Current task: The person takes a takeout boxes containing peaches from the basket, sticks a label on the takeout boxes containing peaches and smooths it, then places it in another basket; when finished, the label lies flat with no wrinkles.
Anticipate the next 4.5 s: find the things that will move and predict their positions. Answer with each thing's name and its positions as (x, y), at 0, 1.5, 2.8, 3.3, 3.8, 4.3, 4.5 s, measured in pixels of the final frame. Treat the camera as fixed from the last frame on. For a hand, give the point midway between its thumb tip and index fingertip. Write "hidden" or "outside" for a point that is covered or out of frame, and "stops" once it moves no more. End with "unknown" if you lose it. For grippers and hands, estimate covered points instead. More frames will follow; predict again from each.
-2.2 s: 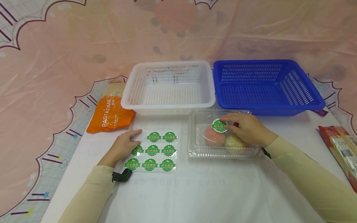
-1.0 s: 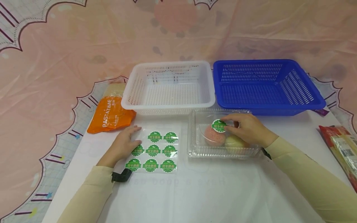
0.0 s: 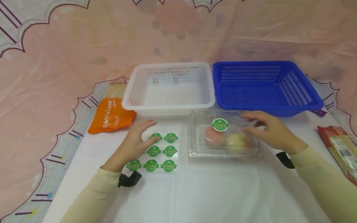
round green label sticker: (220, 125) (220, 125) (220, 127) (221, 130) (227, 128) (240, 120) (247, 114)
clear takeout box of peaches: (223, 134) (223, 134) (223, 136) (224, 139) (230, 137) (243, 129) (251, 123)
left hand: (154, 130) (185, 134) (191, 134) (191, 140) (196, 139) (205, 131) (210, 125)
right hand: (238, 123) (249, 130) (245, 134) (249, 137) (258, 136) (275, 129) (284, 125)

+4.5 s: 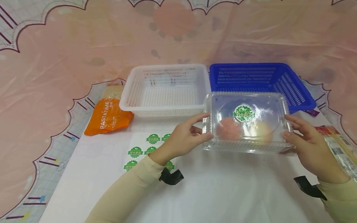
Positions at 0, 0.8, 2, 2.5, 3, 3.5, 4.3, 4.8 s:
round green label sticker: (244, 114) (267, 89) (271, 71) (265, 70) (259, 78) (255, 81) (252, 81) (250, 81)
clear takeout box of peaches: (247, 123) (269, 98) (272, 82) (267, 80) (261, 86) (259, 88) (254, 88) (253, 88)
left hand: (208, 125) (217, 111) (216, 106) (219, 105) (219, 104) (218, 101) stops
right hand: (279, 124) (305, 101) (304, 78) (295, 75) (286, 78) (281, 80) (277, 81) (276, 80)

